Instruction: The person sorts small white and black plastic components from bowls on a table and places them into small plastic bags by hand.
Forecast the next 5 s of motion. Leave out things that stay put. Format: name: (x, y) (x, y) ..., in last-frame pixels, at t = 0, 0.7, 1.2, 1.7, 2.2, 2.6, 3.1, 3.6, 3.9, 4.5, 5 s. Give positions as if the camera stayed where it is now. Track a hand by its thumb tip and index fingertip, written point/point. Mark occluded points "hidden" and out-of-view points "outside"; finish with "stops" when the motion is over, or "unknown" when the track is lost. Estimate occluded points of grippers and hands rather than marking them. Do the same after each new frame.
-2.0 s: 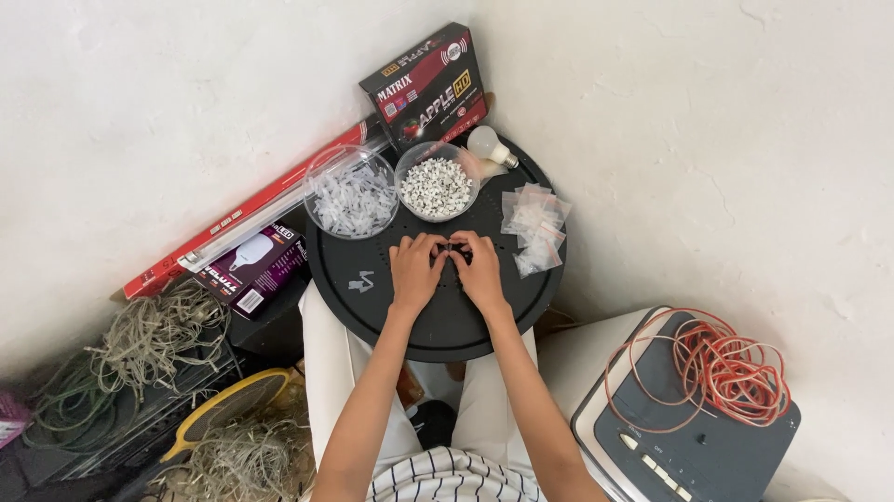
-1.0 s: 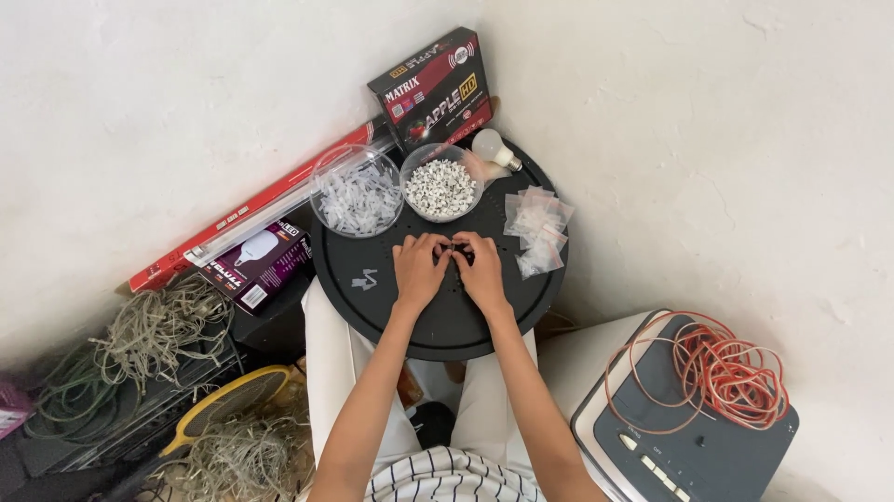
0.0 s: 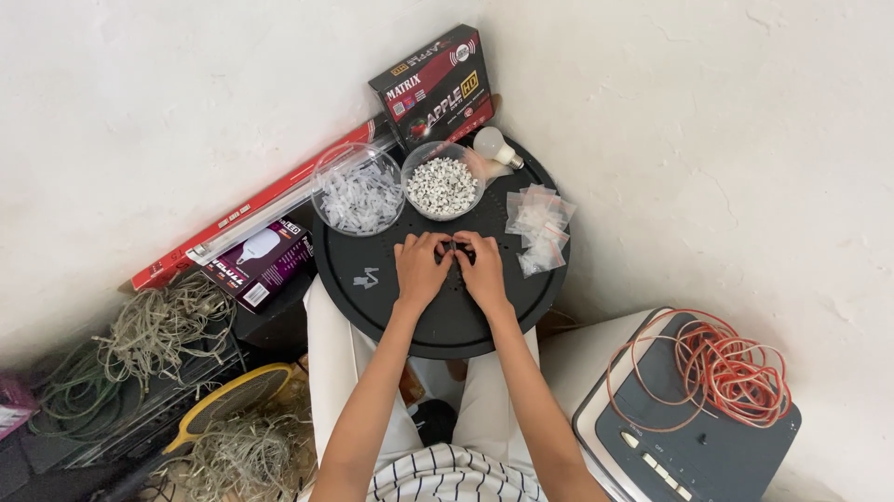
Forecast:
translucent plastic wall plug: hidden hidden hidden hidden hidden hidden (361, 275) (361, 275) (359, 276) (429, 251) hidden
translucent plastic wall plug: hidden hidden hidden hidden hidden hidden (367, 275) (368, 275) (366, 275) (444, 235) (465, 243)
left hand: (450, 253)/(449, 242) (448, 253)/(448, 240) (448, 251)/(448, 240) (448, 252)/(448, 241) (436, 249)/(440, 238) (351, 264)/(356, 256) (358, 277)/(356, 274) (363, 278)/(357, 276) (363, 279)/(359, 278) (426, 253)/(424, 258) (435, 247)/(436, 254)
right hand: (458, 251)/(455, 236) (458, 253)/(455, 234) (459, 250)/(456, 233) (458, 252)/(455, 235) (464, 246)/(457, 235) (394, 279)/(390, 263) (372, 277)/(365, 270) (374, 276)/(377, 279) (373, 273)/(378, 277) (447, 242)/(447, 246) (474, 245)/(474, 256)

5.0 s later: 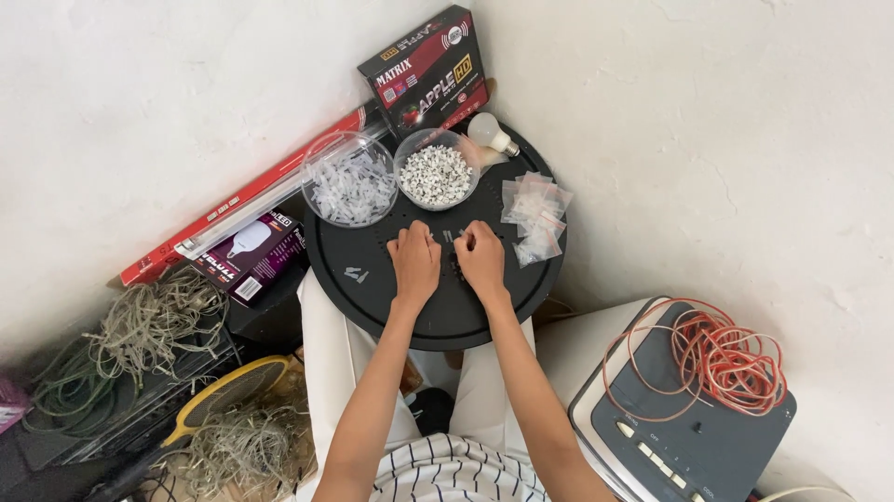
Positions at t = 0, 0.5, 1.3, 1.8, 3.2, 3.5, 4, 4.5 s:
right hand: (469, 235)/(468, 246) (471, 221)/(470, 244) (464, 228)/(464, 229) (477, 224)/(466, 215) (472, 227)/(470, 222) (468, 228)/(469, 219) (467, 232)/(464, 226) (463, 233)/(464, 228)

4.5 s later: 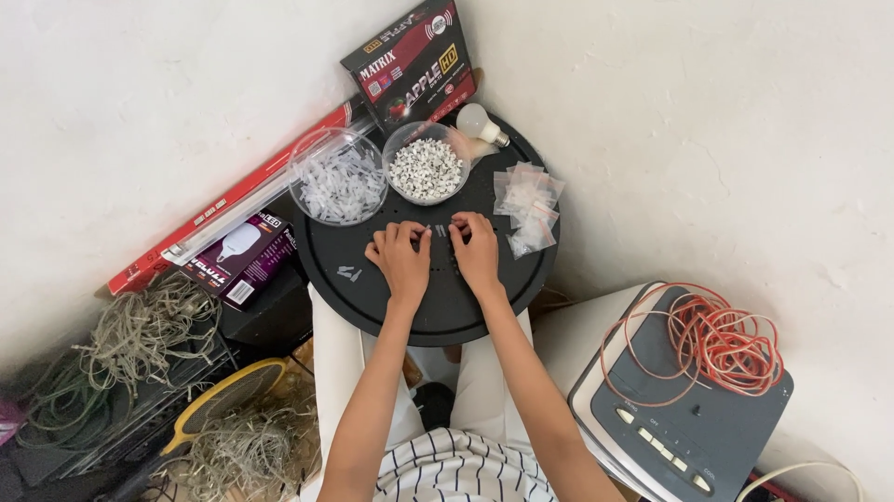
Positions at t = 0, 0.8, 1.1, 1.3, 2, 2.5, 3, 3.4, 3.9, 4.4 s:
translucent plastic wall plug: hidden hidden hidden hidden hidden (350, 271) (343, 275) (355, 248) (430, 230) (433, 230)
translucent plastic wall plug: hidden hidden hidden hidden hidden (359, 276) (353, 279) (370, 266) (459, 220) (446, 223)
left hand: (431, 228)/(422, 236) (420, 228)/(417, 244) (421, 241)/(421, 242) (425, 240)/(425, 241) (427, 240)/(427, 229) (342, 260)/(344, 256) (342, 274)/(342, 275) (355, 252)/(351, 249) (424, 227)/(425, 239) (429, 231)/(426, 239)
right hand: (453, 225)/(454, 220) (454, 222)/(452, 217) (456, 224)/(451, 216) (455, 226)/(446, 215) (449, 228)/(443, 217) (411, 249)/(405, 247) (355, 281)/(356, 279) (374, 265)/(374, 263) (465, 222)/(464, 220) (451, 226)/(452, 227)

